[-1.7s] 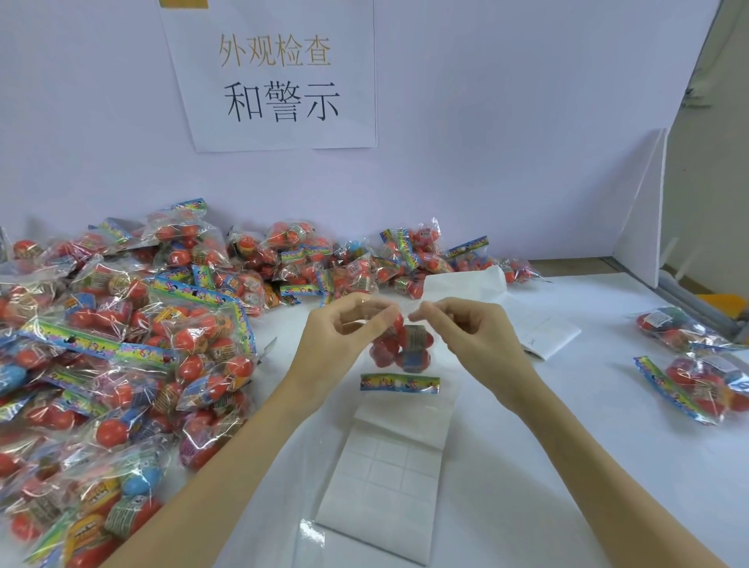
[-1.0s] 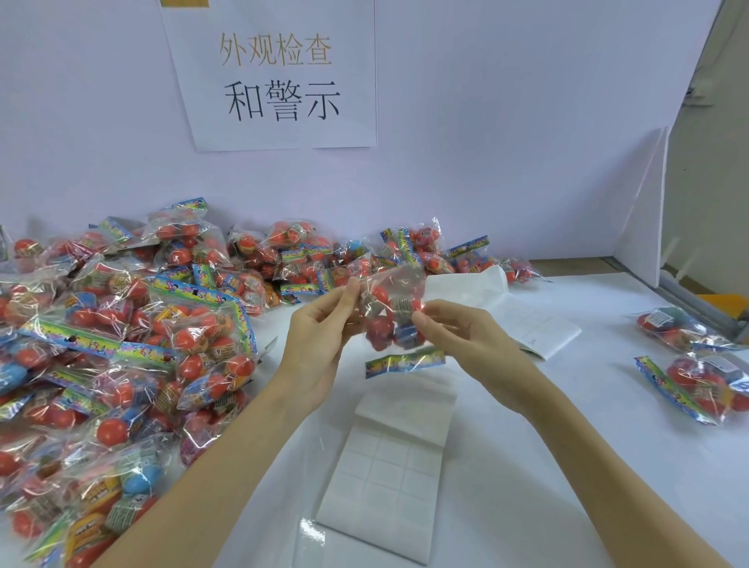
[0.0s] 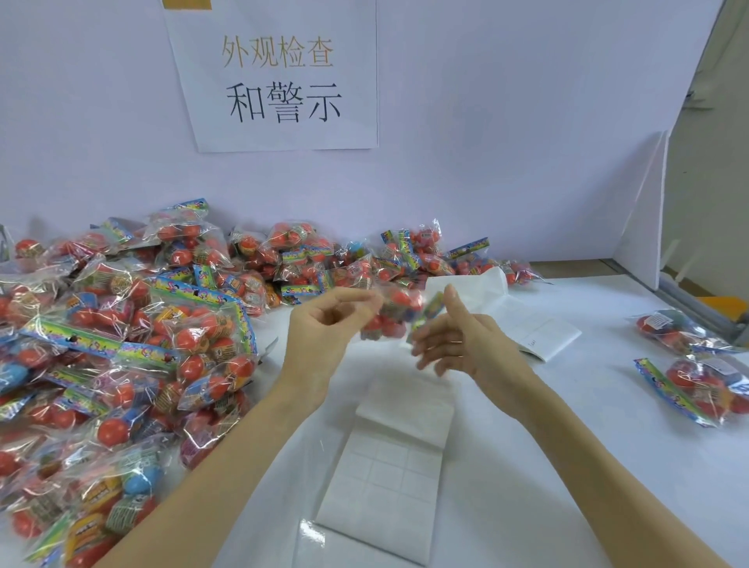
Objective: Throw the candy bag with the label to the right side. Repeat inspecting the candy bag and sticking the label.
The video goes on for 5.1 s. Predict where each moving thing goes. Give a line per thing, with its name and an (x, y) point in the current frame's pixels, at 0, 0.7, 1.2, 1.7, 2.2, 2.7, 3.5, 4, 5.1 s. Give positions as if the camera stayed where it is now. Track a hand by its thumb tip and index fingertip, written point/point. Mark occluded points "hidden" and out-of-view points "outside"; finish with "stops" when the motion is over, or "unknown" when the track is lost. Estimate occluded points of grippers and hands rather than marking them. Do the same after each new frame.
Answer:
clear candy bag with red and blue eggs: (398, 312) (400, 338) (383, 314) (388, 323) (379, 314) (350, 292) (357, 295) (352, 295) (340, 295)
long white strip of label stickers: (390, 454) (390, 454) (390, 454) (390, 454) (390, 454) (389, 452) (390, 435) (387, 435) (380, 432)
left hand: (378, 301)/(378, 294) (386, 314)/(378, 302) (354, 293)/(344, 280) (360, 294)/(367, 313) (343, 283)/(345, 316) (342, 294)/(306, 242) (377, 310)/(365, 338) (384, 323)/(377, 315) (352, 290)/(367, 310)
right hand: (443, 287)/(415, 338) (412, 312)/(392, 321) (408, 321)/(394, 327) (425, 304)/(403, 322) (390, 351)/(381, 350) (385, 418)/(382, 351) (416, 327)/(422, 298) (421, 329)/(419, 318) (440, 301)/(437, 295)

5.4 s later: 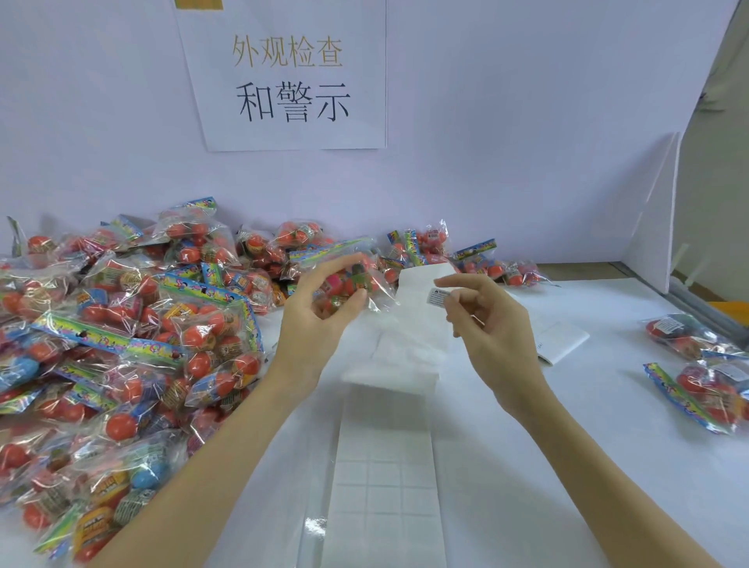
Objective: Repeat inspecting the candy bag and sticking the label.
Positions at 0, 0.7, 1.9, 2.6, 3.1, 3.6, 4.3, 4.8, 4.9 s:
clear candy bag with red and blue eggs: (344, 278) (377, 307) (383, 304) (383, 297) (393, 324) (385, 323) (409, 306) hidden hidden
left hand: (364, 295)/(359, 257) (388, 312)/(389, 282) (398, 313)/(391, 278) (403, 308)/(351, 241) (374, 291)/(376, 298) (372, 288)/(374, 294) (391, 310)/(386, 300) (353, 324)/(353, 307) (351, 330)/(345, 308)
right hand: (451, 301)/(441, 287) (442, 306)/(444, 273) (424, 318)/(431, 308) (419, 322)/(413, 323) (436, 308)/(419, 321) (411, 328)/(416, 338) (417, 320)/(408, 324) (564, 249)/(498, 225) (514, 264)/(465, 248)

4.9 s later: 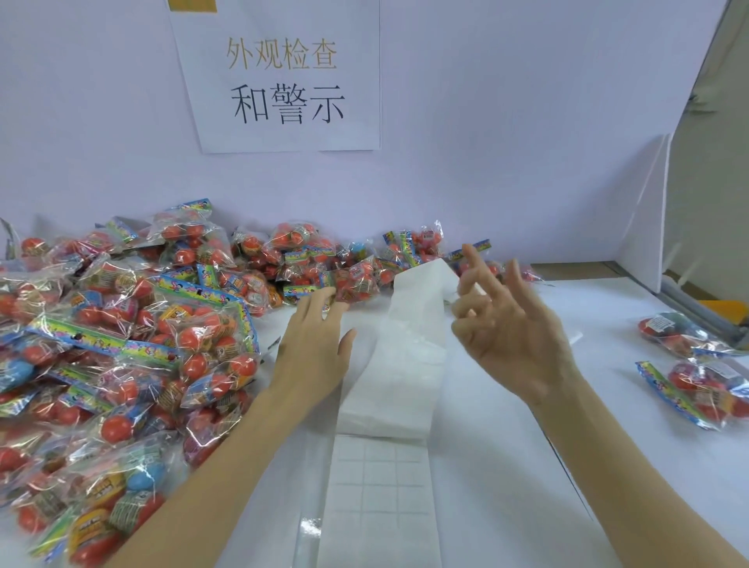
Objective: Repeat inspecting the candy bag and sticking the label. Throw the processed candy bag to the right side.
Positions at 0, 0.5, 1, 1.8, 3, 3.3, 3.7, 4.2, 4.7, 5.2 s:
clear candy bag with red eggs: (357, 282) (354, 290) (350, 321) (411, 325) (405, 312) (407, 314) (410, 354) (403, 337) (396, 346) (391, 321)
left hand: (347, 330)/(340, 309) (354, 332)/(337, 302) (351, 340)/(337, 324) (396, 306)/(382, 277) (392, 310)/(397, 315) (377, 311)/(390, 322) (389, 314)/(394, 318) (368, 311)/(373, 318) (371, 307)/(380, 314) (367, 294)/(372, 292)
right hand: (506, 264)/(458, 249) (445, 294)/(419, 289) (434, 301)/(413, 296) (421, 313)/(412, 306) (428, 307)/(420, 305) (434, 299)/(428, 298) (425, 301)/(403, 313) (417, 309)/(404, 321) (424, 310)/(409, 323) (432, 304)/(441, 320)

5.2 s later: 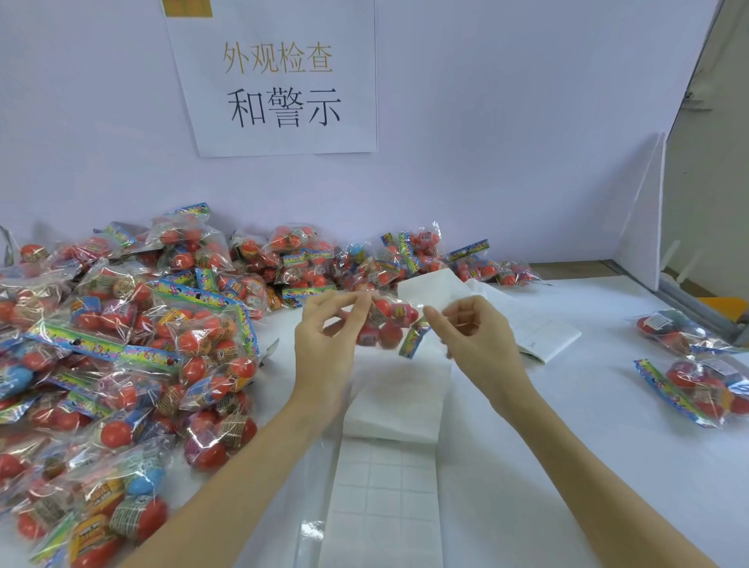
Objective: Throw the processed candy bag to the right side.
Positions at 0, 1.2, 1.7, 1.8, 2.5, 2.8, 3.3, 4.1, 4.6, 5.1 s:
clear candy bag with red eggs: (390, 322) (396, 337) (393, 332) (386, 321) (387, 321) (390, 321) (384, 315) (380, 317) (373, 314) (366, 314)
left hand: (365, 295)/(370, 294) (378, 310)/(387, 309) (351, 298)/(359, 304) (343, 299)/(351, 304) (397, 324)/(380, 299) (397, 325)/(369, 282) (393, 322)/(373, 302) (381, 308)/(381, 307) (379, 319)/(338, 258) (369, 313)/(385, 317)
right hand: (430, 305)/(440, 321) (403, 324)/(407, 331) (428, 300)/(404, 326) (420, 305)/(403, 326) (417, 315)/(408, 323) (429, 319)/(416, 325) (421, 324)/(408, 323) (410, 330)/(406, 333) (400, 329)/(396, 329) (409, 341)/(403, 350)

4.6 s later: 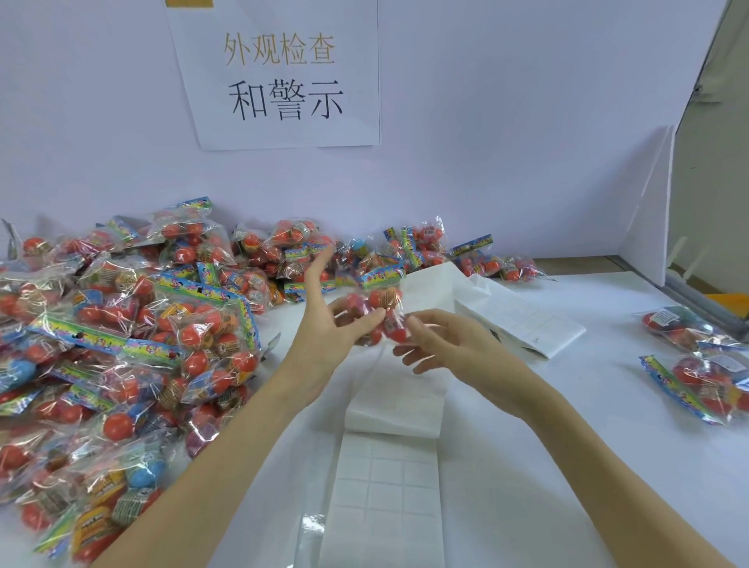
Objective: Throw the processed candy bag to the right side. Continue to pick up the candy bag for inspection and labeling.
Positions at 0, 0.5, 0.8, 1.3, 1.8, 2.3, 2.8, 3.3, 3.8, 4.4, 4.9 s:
clear candy bag with red eggs: (374, 308) (368, 308) (371, 304) (384, 305) (384, 306) (356, 305) (379, 307) (381, 309) (378, 308) (386, 309) (388, 303)
left hand: (381, 313)/(340, 252) (371, 307)/(388, 312) (384, 318)/(362, 343) (391, 316)/(398, 328) (380, 311)/(393, 330) (363, 311)/(369, 293) (392, 328)/(387, 285) (399, 326)/(388, 284) (396, 324)/(387, 285) (400, 323)/(351, 253) (401, 322)/(364, 273)
right hand: (402, 323)/(398, 324) (411, 335)/(405, 344) (408, 328)/(413, 315) (415, 325)/(414, 332) (415, 328)/(407, 316) (430, 310)/(416, 303) (411, 322)/(417, 291) (409, 323)/(415, 299) (408, 325)/(413, 301) (401, 321)/(401, 329) (408, 320)/(394, 326)

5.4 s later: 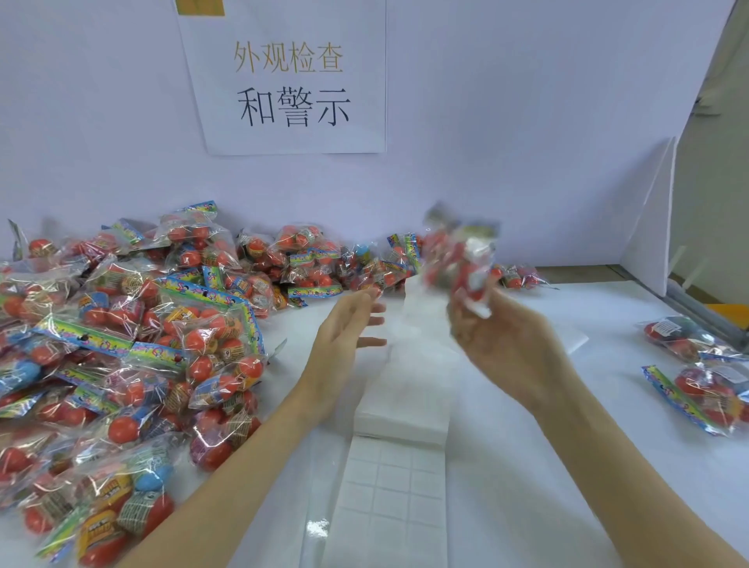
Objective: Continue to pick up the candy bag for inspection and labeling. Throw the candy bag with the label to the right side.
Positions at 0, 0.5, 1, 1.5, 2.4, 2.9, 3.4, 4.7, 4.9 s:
clear candy bag with red and orange eggs: (227, 340) (229, 338) (237, 341) (241, 339) (397, 326) (401, 334) (406, 346) (395, 358) (395, 352)
left hand: (371, 299)/(378, 296) (296, 337)/(283, 311) (293, 331)/(309, 302) (291, 340)/(293, 306) (419, 334)/(384, 271) (405, 330)/(398, 305) (380, 307)/(407, 313) (388, 315)/(391, 313) (387, 318)/(386, 319)
right hand: (475, 284)/(468, 279) (462, 291)/(425, 290) (442, 306)/(414, 308) (441, 310)/(415, 310) (426, 323)/(414, 333) (440, 302)/(417, 306) (433, 307)/(414, 321) (429, 336)/(412, 313) (431, 313)/(414, 320)

